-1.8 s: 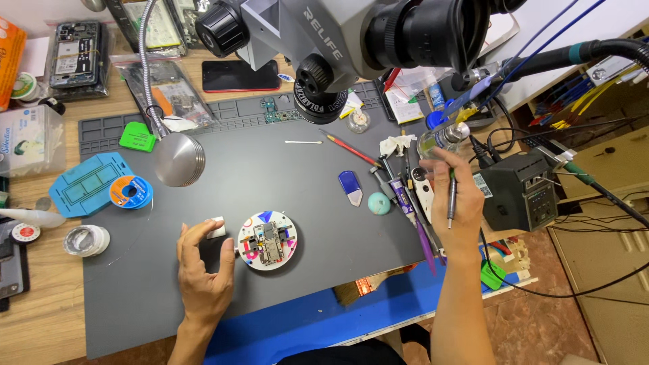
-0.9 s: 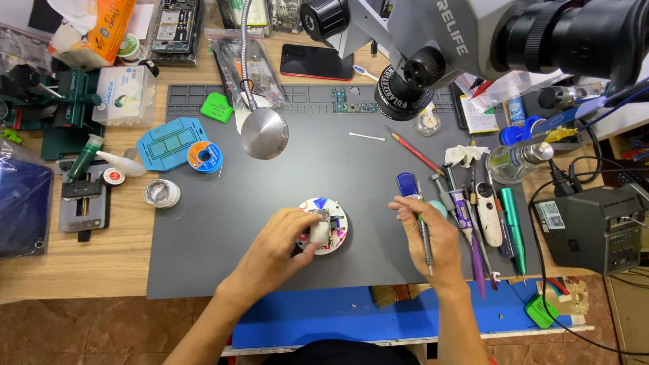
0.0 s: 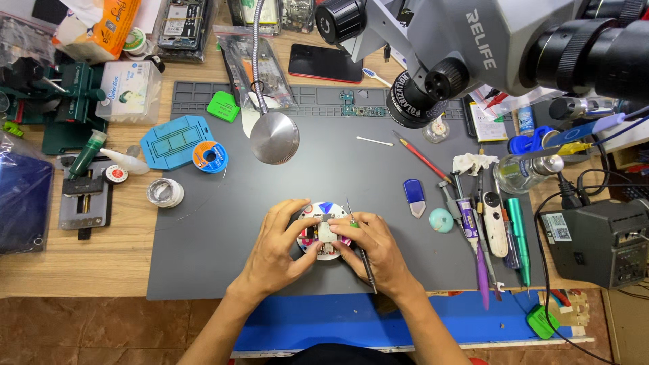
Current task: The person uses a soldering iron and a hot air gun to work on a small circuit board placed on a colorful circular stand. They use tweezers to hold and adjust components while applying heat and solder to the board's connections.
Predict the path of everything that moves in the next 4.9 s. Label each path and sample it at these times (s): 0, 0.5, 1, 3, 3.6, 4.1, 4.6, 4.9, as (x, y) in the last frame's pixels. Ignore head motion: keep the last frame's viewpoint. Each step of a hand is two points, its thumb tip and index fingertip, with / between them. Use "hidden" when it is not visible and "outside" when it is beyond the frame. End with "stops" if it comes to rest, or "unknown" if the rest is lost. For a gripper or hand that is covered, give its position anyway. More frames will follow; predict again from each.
metal pick tool with green grip: (365, 258) (367, 256) (365, 257) (390, 254) (314, 241) (238, 205) (245, 211) (245, 213)
black and teal hot air gun: (603, 107) (603, 107) (603, 107) (603, 107) (603, 107) outside (641, 252) (520, 285)
right hand: (333, 242)/(329, 228) (334, 241)/(332, 226) (333, 241)/(329, 227) (377, 229)/(374, 206) (376, 244)/(398, 208) outside outside (504, 256)/(546, 273)

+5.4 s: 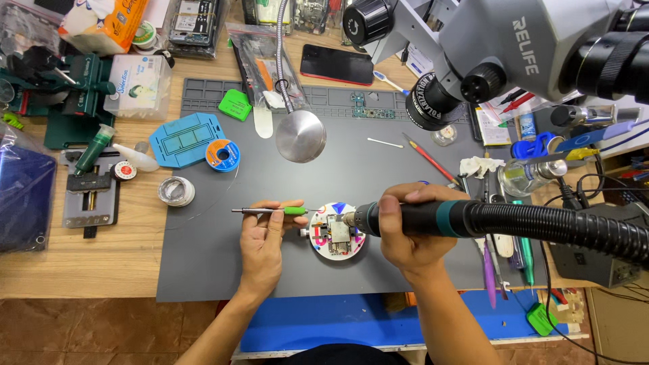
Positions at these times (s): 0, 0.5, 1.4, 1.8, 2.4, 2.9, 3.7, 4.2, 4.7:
black and teal hot air gun: (411, 218) (400, 211) (395, 210) (395, 207) (392, 206) (393, 205) (399, 204) (407, 203) (409, 204)
right hand: (386, 193)/(412, 201) (376, 187)/(396, 195) (370, 187)/(391, 195) (368, 186)/(388, 195) (365, 185)/(385, 193) (364, 187)/(383, 194) (370, 184)/(389, 191) (379, 184)/(399, 188) (380, 184)/(400, 190)

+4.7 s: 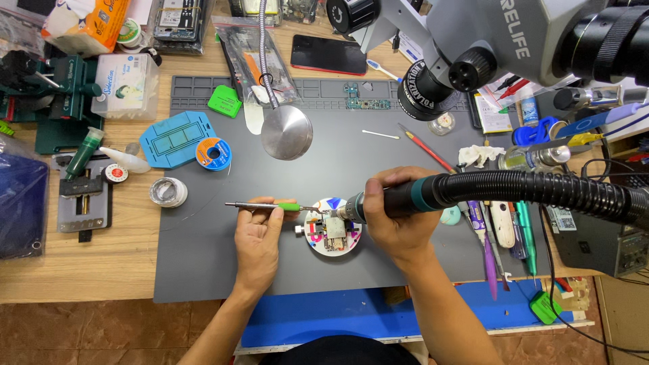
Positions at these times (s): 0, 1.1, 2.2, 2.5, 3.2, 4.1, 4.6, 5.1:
metal pick tool with green grip: (266, 206) (265, 205) (266, 204) (265, 205) (259, 207) (259, 211) (276, 214) (279, 216)
black and teal hot air gun: (399, 200) (389, 202) (387, 202) (384, 201) (385, 202) (387, 203) (395, 204) (398, 204)
left hand: (279, 209)/(274, 200) (278, 210)/(273, 200) (279, 208)/(275, 199) (278, 208)/(273, 198) (275, 206)/(268, 197) (277, 211)/(263, 203) (295, 221)/(279, 204) (298, 221)/(284, 205)
right hand: (368, 179)/(389, 185) (361, 181)/(379, 187) (360, 181)/(378, 187) (357, 180)/(374, 186) (357, 179)/(375, 187) (360, 182)/(377, 188) (368, 181)/(388, 188) (369, 181)/(390, 190)

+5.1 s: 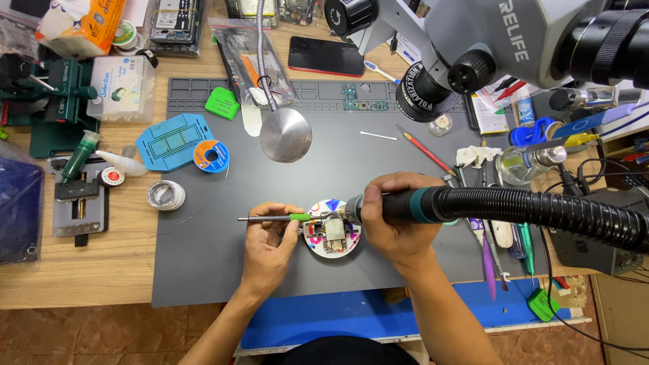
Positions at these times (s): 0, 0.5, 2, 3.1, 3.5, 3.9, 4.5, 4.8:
metal pick tool with green grip: (278, 218) (279, 220) (259, 209) stops
black and teal hot air gun: (398, 206) (395, 204) (387, 203) (384, 200) (380, 200) (377, 201) (386, 199) (380, 201)
left hand: (297, 223)/(283, 208) (298, 225)/(285, 209) (274, 212)/(259, 189) (279, 213)/(266, 191) stops
right hand: (368, 183)/(389, 192) (370, 182)/(390, 190) (361, 182)/(378, 188) (357, 183)/(374, 186) stops

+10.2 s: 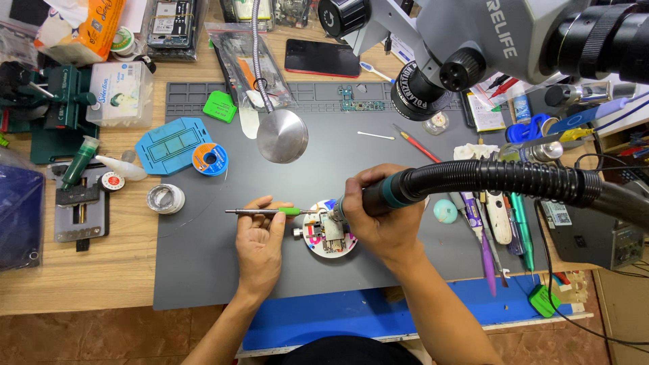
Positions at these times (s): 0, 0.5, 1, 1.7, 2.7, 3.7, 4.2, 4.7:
metal pick tool with green grip: (266, 211) (266, 211) (263, 217) (267, 231) (272, 234) stops
black and teal hot air gun: (375, 198) (377, 199) (382, 200) (376, 200) (388, 201) (386, 203) stops
left hand: (282, 215)/(272, 199) (282, 215)/(272, 199) (274, 219)/(270, 211) (278, 231)/(273, 226) (285, 233)/(284, 223) stops
right hand: (350, 180)/(364, 182) (348, 180)/(365, 183) (356, 184)/(375, 180) (350, 185)/(369, 181) (363, 184)/(383, 181) (360, 186)/(382, 182) (355, 188)/(376, 183) (357, 188)/(376, 185)

